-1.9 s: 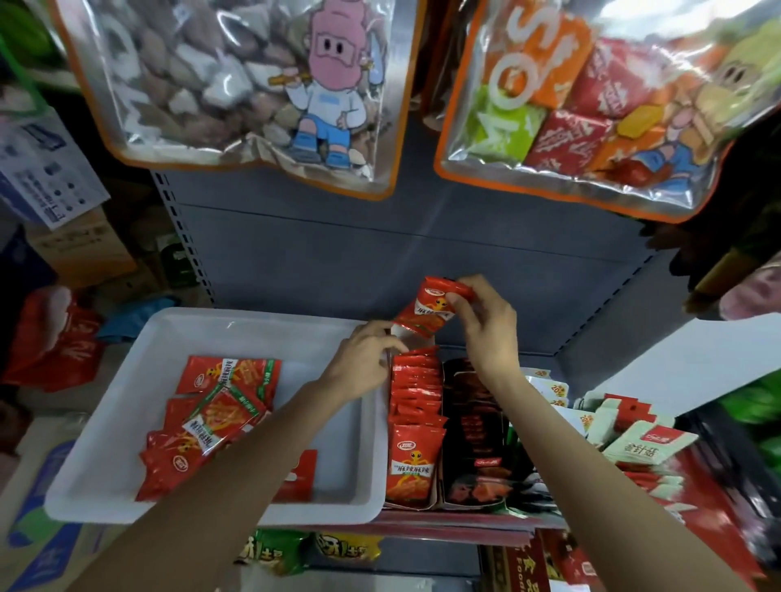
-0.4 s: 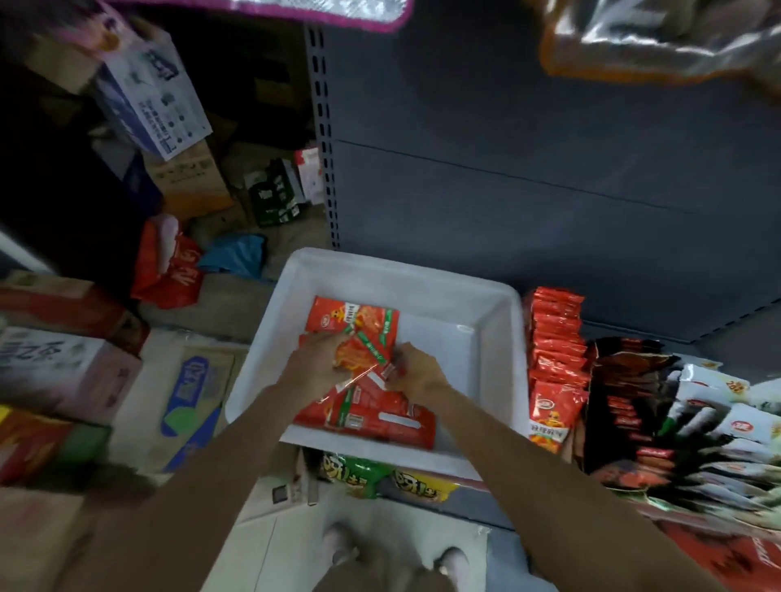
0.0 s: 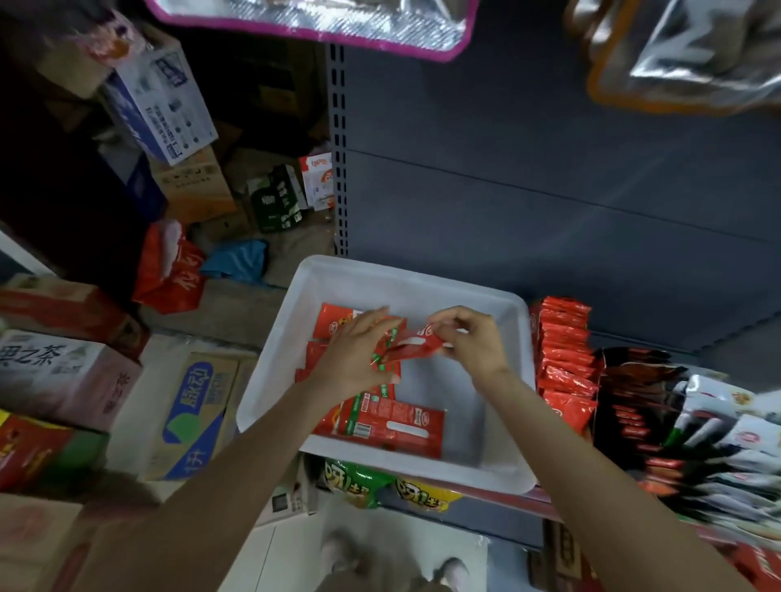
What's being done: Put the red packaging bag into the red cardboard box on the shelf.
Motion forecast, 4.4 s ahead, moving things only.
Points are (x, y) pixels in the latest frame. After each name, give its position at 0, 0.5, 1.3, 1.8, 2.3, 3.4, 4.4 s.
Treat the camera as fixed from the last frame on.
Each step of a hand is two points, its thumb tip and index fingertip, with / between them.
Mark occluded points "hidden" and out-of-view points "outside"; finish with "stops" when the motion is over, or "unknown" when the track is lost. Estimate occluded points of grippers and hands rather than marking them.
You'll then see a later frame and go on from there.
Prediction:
red snack packet: (409, 348) (542, 308) (608, 304) (562, 327) (570, 328) hidden hidden
red snack packet: hidden (336, 367) (336, 367) (336, 367) (364, 363) (513, 286) (562, 313)
left hand: (397, 373)/(400, 316) (506, 322)/(506, 314) (529, 337)/(562, 333) (517, 324)/(535, 311) (355, 383)/(347, 342) (500, 287)/(488, 278) (561, 304)/(560, 296)
right hand: (437, 327)/(429, 322) (553, 299)/(559, 294) (623, 296)/(626, 292) (574, 321)/(559, 302) (390, 376)/(388, 338) (567, 303)/(559, 291) (591, 313)/(582, 307)

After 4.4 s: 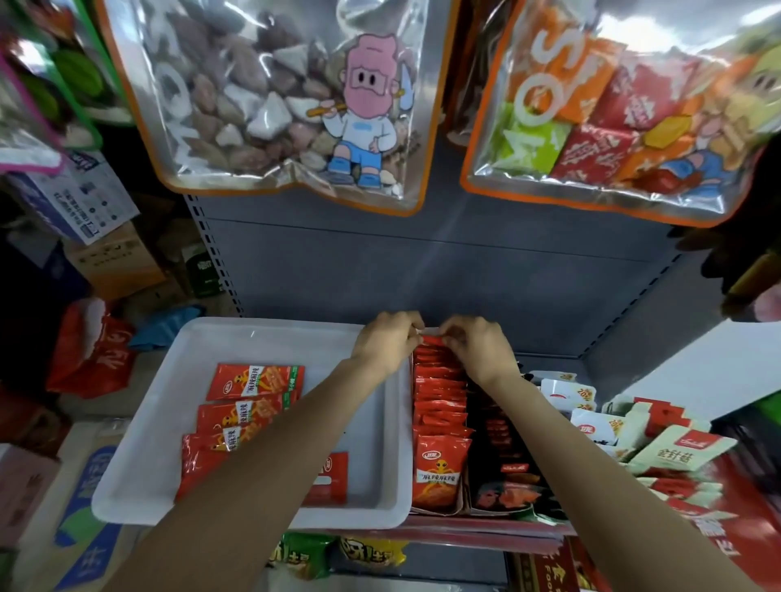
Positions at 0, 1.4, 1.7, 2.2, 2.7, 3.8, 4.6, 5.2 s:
red snack packet: (240, 414) (286, 374) (344, 326) (429, 330) (447, 331) (436, 345) (437, 353) (437, 353)
red snack packet: (322, 478) (322, 478) (322, 478) (322, 478) (322, 478) (322, 478) (322, 478) (319, 452)
left hand: (417, 333)/(419, 325) (252, 364)/(220, 344) (308, 315)/(300, 310) (418, 315)/(415, 309) (445, 317)/(445, 322) (435, 334)/(438, 330) (299, 392)/(299, 386) (242, 451)/(239, 438)
right hand: (445, 337)/(438, 332) (321, 368)/(320, 373) (394, 334)/(396, 310) (450, 354)/(449, 352) (459, 346)/(460, 328) (444, 346)/(450, 353) (347, 385)/(340, 358) (288, 434)/(283, 436)

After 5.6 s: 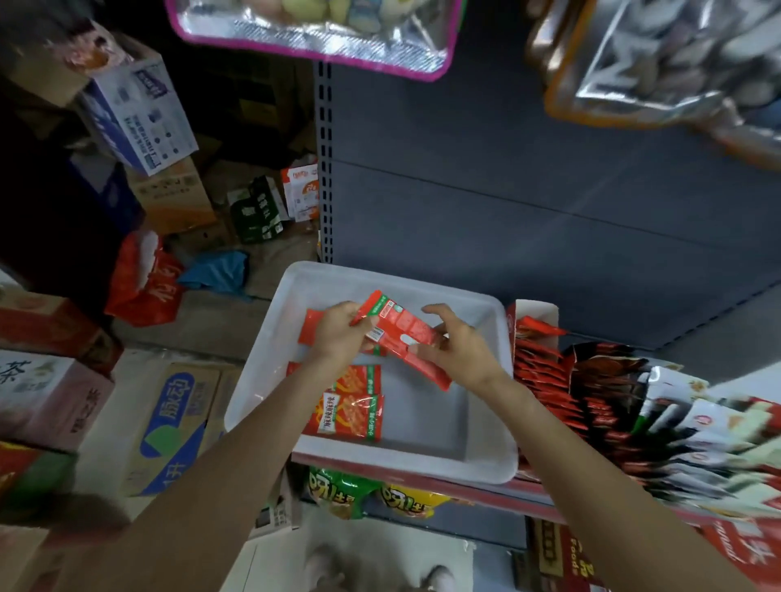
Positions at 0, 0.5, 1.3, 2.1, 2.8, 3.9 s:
red snack packet: (404, 338) (529, 296) (533, 315) (547, 311) (547, 311) hidden
red snack packet: (339, 415) (339, 415) (339, 415) (339, 415) (371, 375) (582, 314)
left hand: (373, 319)/(374, 322) (481, 292)/(493, 315) (521, 327)/(536, 318) (328, 379)/(330, 369) (365, 365)/(362, 349) (569, 309)/(553, 310)
right hand: (408, 345)/(419, 312) (583, 291)/(587, 303) (578, 314)/(562, 306) (375, 393)/(367, 363) (389, 380)/(377, 361) (592, 323)/(594, 309)

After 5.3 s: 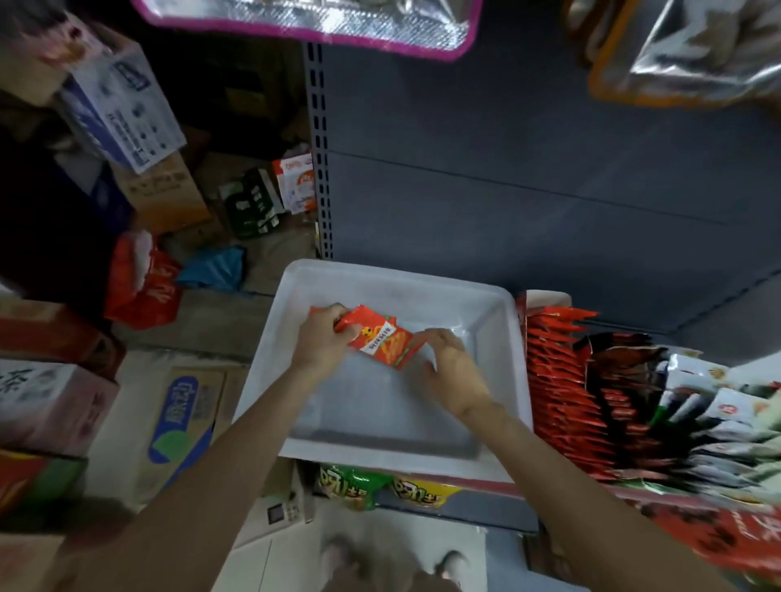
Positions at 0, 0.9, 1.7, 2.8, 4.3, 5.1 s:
red snack packet: (378, 337) (590, 310) (575, 297) (575, 297) hidden hidden
red snack packet: (352, 328) (352, 328) (355, 326) (454, 278) (579, 299) (559, 298)
left hand: (357, 326)/(352, 324) (591, 297)/(583, 288) (376, 321)/(374, 325) (432, 261)/(422, 258) (568, 327)/(569, 302) (553, 314)/(539, 279)
right hand: (428, 363)/(415, 336) (606, 323)/(609, 278) (449, 323)/(443, 294) (509, 295)/(499, 283) (593, 328)/(585, 284) (570, 312)/(569, 300)

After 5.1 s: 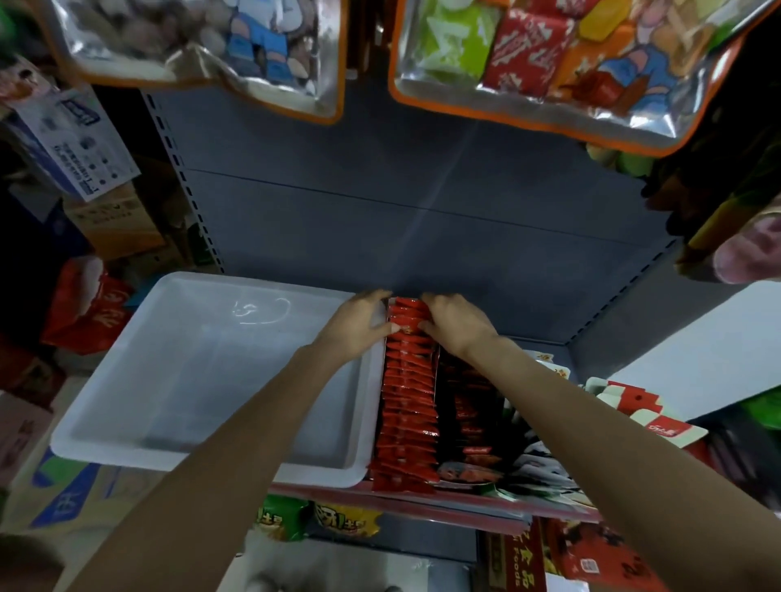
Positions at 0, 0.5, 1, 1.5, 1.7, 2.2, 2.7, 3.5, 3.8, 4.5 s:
left hand: (400, 322)/(393, 289) (402, 339)/(398, 313) (399, 343)/(399, 312) (406, 370)/(404, 324) (402, 349)/(402, 314) (403, 373)/(397, 358) (393, 358)/(399, 352) (403, 451)/(409, 402) (408, 420)/(412, 370) (444, 424)/(436, 368)
right hand: (420, 320)/(423, 309) (417, 316)/(415, 324) (420, 338)/(403, 315) (413, 365)/(405, 308) (420, 336)/(407, 302) (408, 384)/(405, 329) (424, 361)/(413, 354) (425, 393)/(411, 356) (417, 402)/(414, 372) (499, 360)/(484, 336)

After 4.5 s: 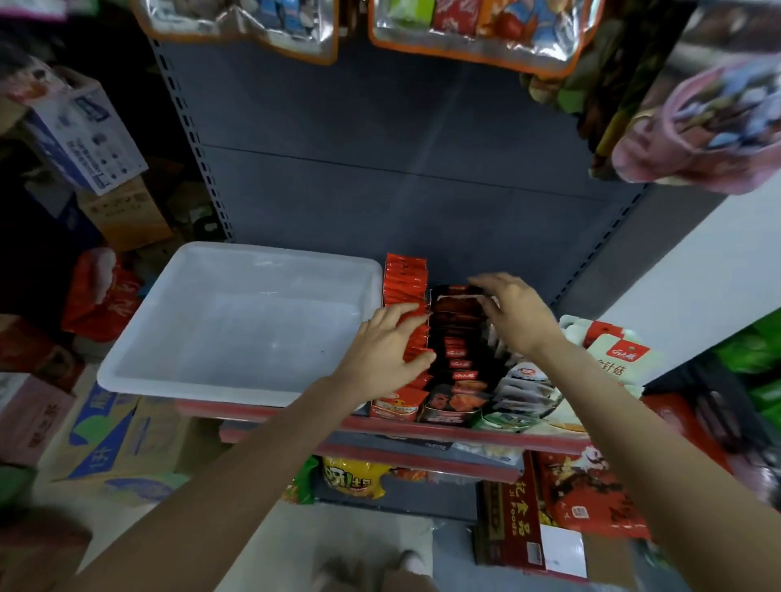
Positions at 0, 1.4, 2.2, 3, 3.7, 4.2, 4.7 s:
black snack packet: (458, 297) (467, 293) (458, 300) (467, 306) (466, 316) (466, 318) (469, 307)
left hand: (434, 349)/(427, 306) (464, 298)/(457, 288) (447, 326)/(455, 316) (437, 309)/(452, 303) (445, 290)/(450, 285) unknown
right hand: (482, 296)/(469, 279) (475, 297)/(470, 282) (474, 298)/(470, 295) (478, 290)/(465, 295) (464, 301)/(473, 310) (471, 301)/(464, 295) (475, 292)/(462, 291)

